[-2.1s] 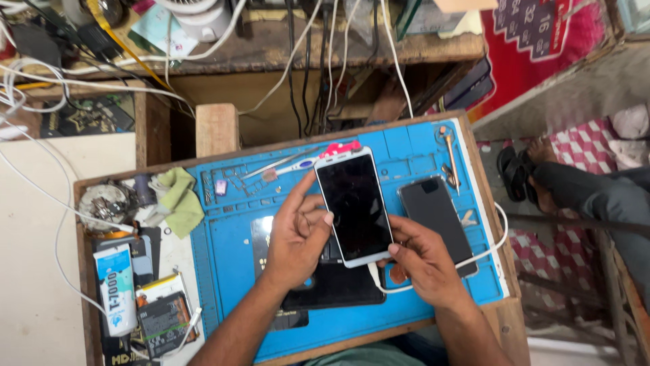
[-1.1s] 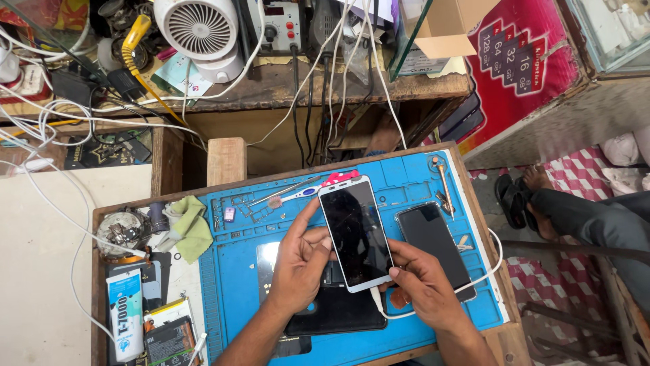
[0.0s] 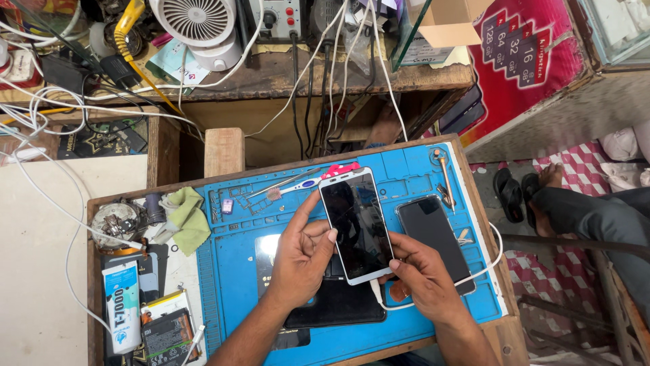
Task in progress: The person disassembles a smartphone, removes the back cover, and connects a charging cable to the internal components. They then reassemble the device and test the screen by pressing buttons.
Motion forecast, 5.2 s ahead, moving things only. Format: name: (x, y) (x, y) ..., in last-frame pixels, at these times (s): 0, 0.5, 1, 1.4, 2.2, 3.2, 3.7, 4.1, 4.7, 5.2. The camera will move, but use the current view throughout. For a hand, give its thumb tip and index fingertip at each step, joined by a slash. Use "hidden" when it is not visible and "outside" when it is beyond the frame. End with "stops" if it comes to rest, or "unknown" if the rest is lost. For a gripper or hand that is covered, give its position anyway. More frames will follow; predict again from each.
white smartphone with exposed battery and attached charging cable: (357, 227) (357, 225) (356, 226) (354, 225) (357, 221) (358, 221) (342, 233) (325, 236) (318, 243) (316, 242)
left hand: (334, 233)/(320, 190) (335, 233)/(320, 190) (333, 236)/(318, 192) (330, 234)/(313, 189) (352, 253)/(311, 187) (353, 256)/(310, 187) (360, 274)/(303, 190) (351, 278)/(316, 188) (333, 292)/(332, 190) (316, 265)/(334, 189)
right hand: (393, 262)/(378, 231) (394, 261)/(380, 231) (393, 262)/(378, 232) (396, 266)/(381, 235) (403, 260)/(385, 232) (402, 268)/(387, 232) (373, 282)/(370, 243) (342, 299)/(343, 252) (330, 300)/(329, 267) (325, 303)/(333, 270)

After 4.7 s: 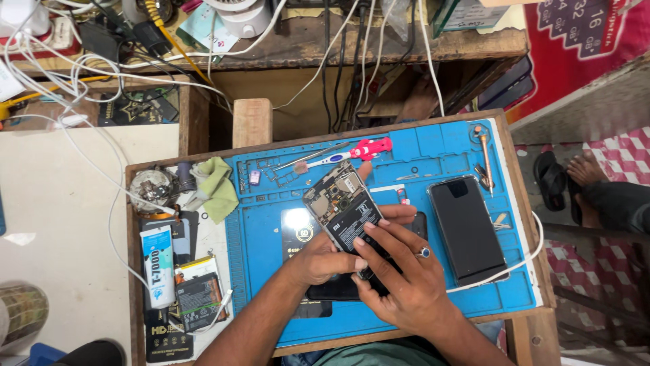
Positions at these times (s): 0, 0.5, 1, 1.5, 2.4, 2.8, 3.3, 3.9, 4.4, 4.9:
white smartphone with exposed battery and attached charging cable: (347, 216) (346, 215) (341, 212) (346, 216) (338, 211) (341, 213) (379, 197) (394, 189) stops
left hand: (361, 265)/(366, 162) (346, 237)/(368, 162) (278, 211)/(366, 162) (281, 213)/(371, 171) (280, 218)/(366, 164) (288, 210)/(361, 163) (369, 209)/(348, 156) (377, 214)/(356, 159) (377, 215)/(354, 161) (374, 210)/(355, 159)
right hand: (356, 274)/(357, 241) (351, 276)/(361, 244) (343, 283)/(355, 252) (339, 277)/(359, 222) (337, 280)/(345, 238) (343, 277)/(346, 250) (409, 252)/(416, 221) (435, 234)/(432, 214) (434, 236)/(428, 216) (432, 239)/(427, 219)

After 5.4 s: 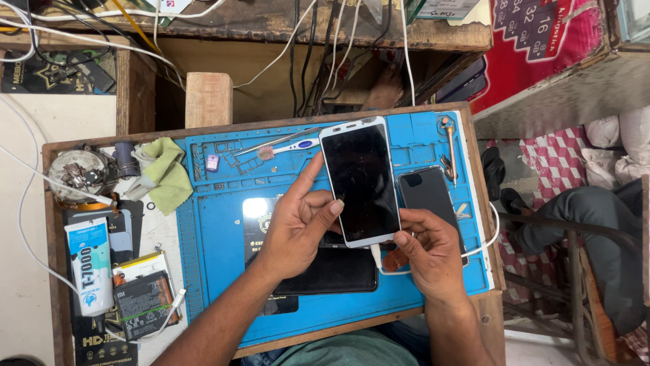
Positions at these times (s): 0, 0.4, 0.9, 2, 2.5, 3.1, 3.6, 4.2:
white smartphone with exposed battery and attached charging cable: (361, 182) (365, 185) (366, 187) (365, 185) (434, 203) (475, 202) (474, 204) (468, 203)
left hand: (338, 204)/(321, 150) (341, 212)/(328, 154) (338, 215)/(327, 159) (344, 211)/(329, 155) (342, 217)/(349, 175) (303, 226)/(303, 185) (297, 199)/(300, 184) (316, 260)/(330, 195)
right hand: (399, 233)/(394, 214) (398, 233)/(393, 215) (400, 232)/(392, 216) (393, 230)/(401, 194) (475, 254)/(417, 193) (524, 238)/(429, 204) (523, 247)/(445, 197) (516, 244)/(452, 190)

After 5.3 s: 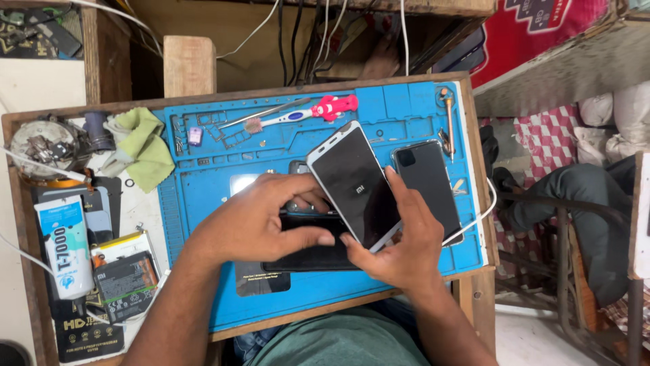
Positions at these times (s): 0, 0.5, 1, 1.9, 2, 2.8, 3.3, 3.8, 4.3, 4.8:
white smartphone with exposed battery and attached charging cable: (359, 188) (348, 177) (345, 177) (348, 179) (350, 180) (349, 186) (349, 186) (348, 186) (340, 213) (330, 224)
left hand: (329, 242)/(337, 201) (316, 189)/(327, 185) (316, 188)/(330, 175) (321, 188)/(329, 182) (323, 189)/(328, 185) (325, 192)/(329, 190) (322, 190)/(334, 179) (322, 189)/(334, 175) (325, 198)/(313, 139) (335, 195)/(318, 171)
right hand: (346, 235)/(392, 169) (361, 226)/(386, 169) (372, 223)/(382, 173) (374, 223)/(385, 174) (374, 222)/(386, 173) (373, 228)/(385, 180) (371, 229)/(383, 182) (369, 228)/(383, 183) (349, 238)/(349, 209) (343, 248)/(341, 215)

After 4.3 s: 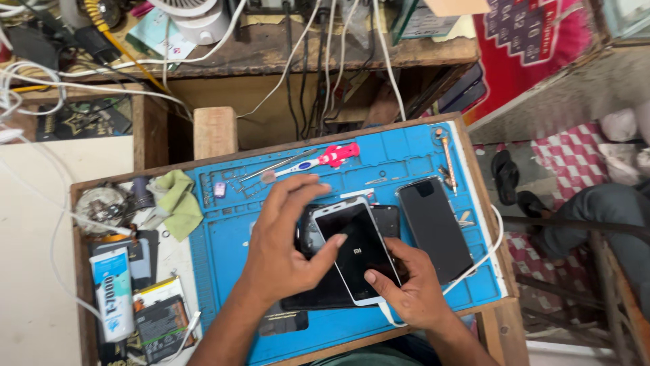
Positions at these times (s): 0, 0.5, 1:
white smartphone with exposed battery and attached charging cable: (356, 251) (346, 262) (346, 262)
left hand: (337, 240)/(323, 190) (347, 236)/(330, 216) (346, 237)/(329, 220)

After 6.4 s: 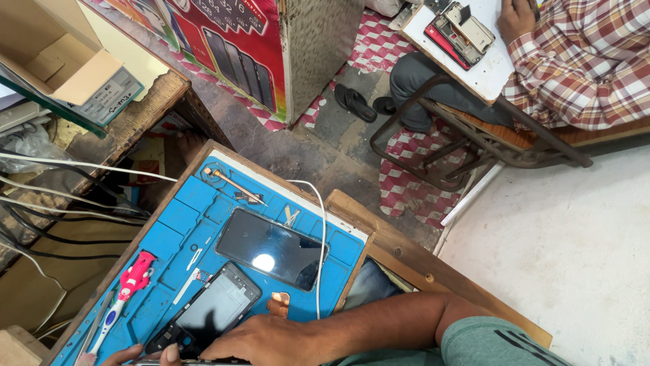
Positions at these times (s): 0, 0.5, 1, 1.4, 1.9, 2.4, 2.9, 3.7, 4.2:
white smartphone with exposed battery and attached charging cable: (193, 362) outside outside outside outside outside outside outside outside
right hand: outside/(207, 362) outside/(207, 364) outside outside outside/(211, 357) outside/(209, 357) outside outside outside

